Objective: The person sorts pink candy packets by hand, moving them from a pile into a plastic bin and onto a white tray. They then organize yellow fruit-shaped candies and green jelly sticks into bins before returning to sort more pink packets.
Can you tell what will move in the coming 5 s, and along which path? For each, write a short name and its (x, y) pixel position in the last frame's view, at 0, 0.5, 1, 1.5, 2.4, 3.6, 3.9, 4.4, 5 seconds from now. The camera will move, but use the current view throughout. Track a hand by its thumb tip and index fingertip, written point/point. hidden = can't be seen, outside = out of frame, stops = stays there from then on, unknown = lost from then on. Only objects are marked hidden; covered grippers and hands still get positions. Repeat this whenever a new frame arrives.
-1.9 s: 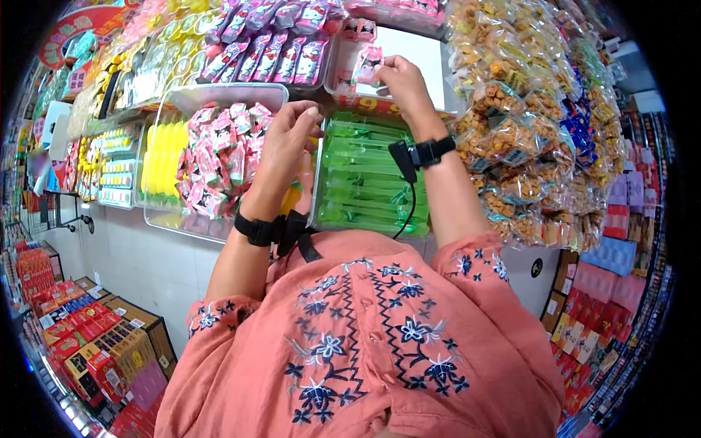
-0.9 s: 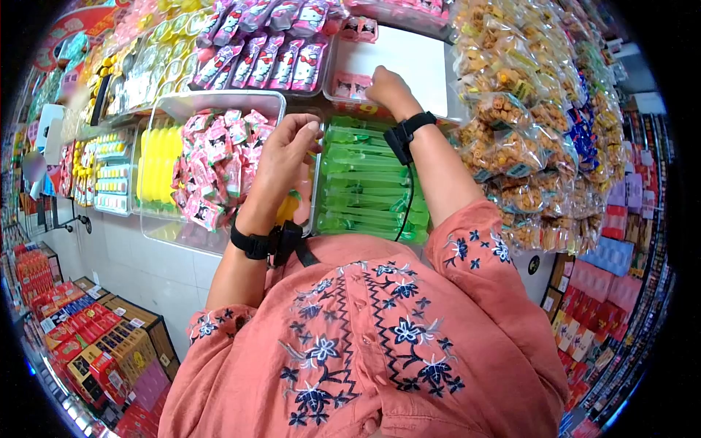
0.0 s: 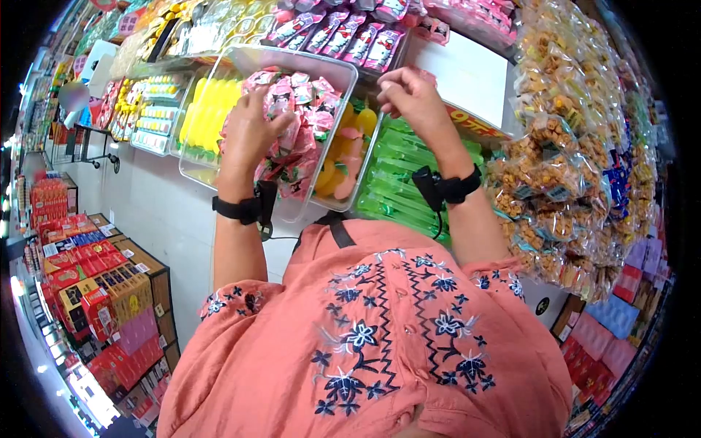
pink candy packet: hidden hidden (339, 92) (370, 93) (393, 93) (451, 74) (443, 84) stops
left hand: (290, 114)/(265, 88) (286, 115)/(282, 102) (324, 121)/(325, 98) (362, 113)/(358, 114) (385, 111)/(379, 114) (375, 102)/(371, 103) (370, 103)/(365, 103) (366, 105)/(364, 108) (354, 108)/(353, 110)
right hand: (383, 84)/(379, 85) (351, 108)/(346, 107) (349, 91)/(338, 94) (380, 98)/(372, 97) unknown

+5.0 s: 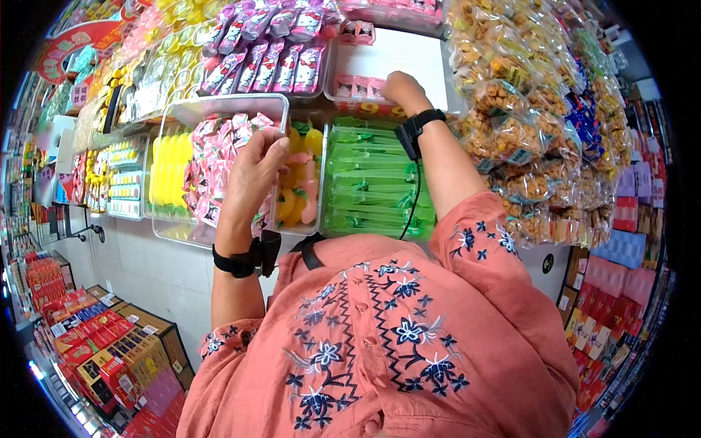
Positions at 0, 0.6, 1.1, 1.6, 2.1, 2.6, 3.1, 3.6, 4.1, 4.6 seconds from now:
left hand: (285, 140)/(287, 140) (238, 163)/(223, 147) (247, 172)/(232, 155) (259, 169)/(251, 151) (528, 398)/(553, 379) (456, 404)/(498, 381) (177, 121)/(176, 108) (245, 142)/(241, 124) (242, 126)/(240, 115) (239, 132)/(244, 111)
right hand: (388, 87)/(391, 87) (339, 71)/(340, 71) (335, 107)/(337, 106) (362, 141)/(362, 137) (356, 151)/(357, 147) (337, 158)/(338, 155) (299, 131)/(296, 127) (297, 112)/(294, 113) (289, 128)/(285, 131) (273, 110)/(257, 128)

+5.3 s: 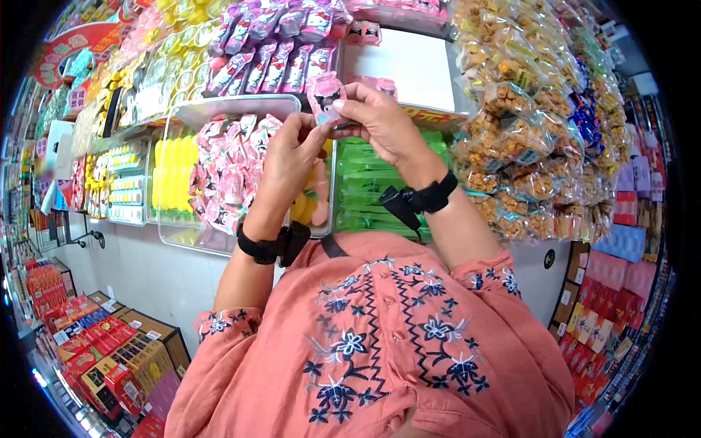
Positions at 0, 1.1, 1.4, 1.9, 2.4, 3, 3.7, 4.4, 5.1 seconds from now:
pink candy packet: (325, 100) (356, 67) stops
pink candy packet: hidden hidden hidden hidden hidden hidden hidden (228, 187) (253, 150)
left hand: (327, 126)/(321, 125) (314, 136)/(315, 133) (314, 135)/(315, 133) (299, 136)/(301, 133) (247, 156)/(238, 140) (243, 184)/(225, 170) (237, 191)/(225, 170) (223, 175)/(216, 179) (226, 139)/(232, 135)
right hand: (338, 101)/(332, 101) (360, 68)/(360, 67) (363, 70)/(365, 60) (369, 59)/(372, 54) (306, 100)/(302, 102) (289, 136)/(286, 137) (279, 146)/(275, 148) (274, 154)/(271, 155) (257, 159)/(255, 162)

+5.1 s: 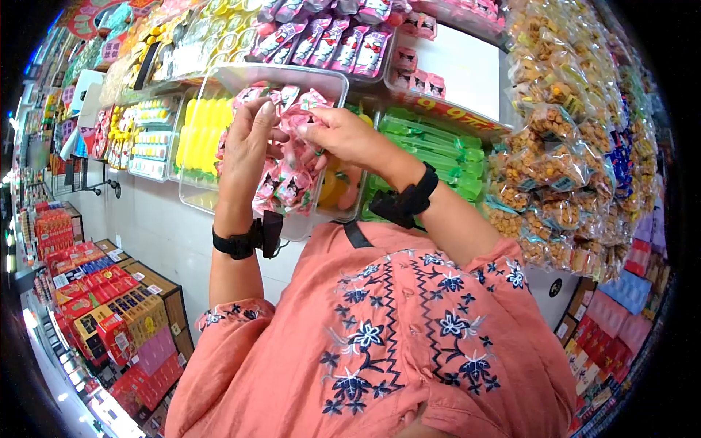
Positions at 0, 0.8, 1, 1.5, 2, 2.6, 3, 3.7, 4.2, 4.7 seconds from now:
pink candy packet: (296, 123) (427, 24) (414, 41) (410, 41) stops
left hand: (268, 106)/(274, 104) (273, 113)/(273, 107) (270, 115)/(272, 110) (276, 114)/(277, 110) (282, 117)/(284, 112) (287, 118)/(291, 116) (286, 124)/(290, 120) (275, 130)/(278, 124) (280, 151)/(268, 132) (275, 173)/(248, 144)
right hand: (297, 132)/(294, 135) (430, 20)/(429, 23) (419, 32)/(418, 35) (412, 36)/(415, 36) (416, 38)/(418, 32) (421, 43)/(416, 37) (420, 45)/(413, 40) (458, 13)/(448, 5) (337, 128)/(329, 126) (314, 157)/(310, 155)

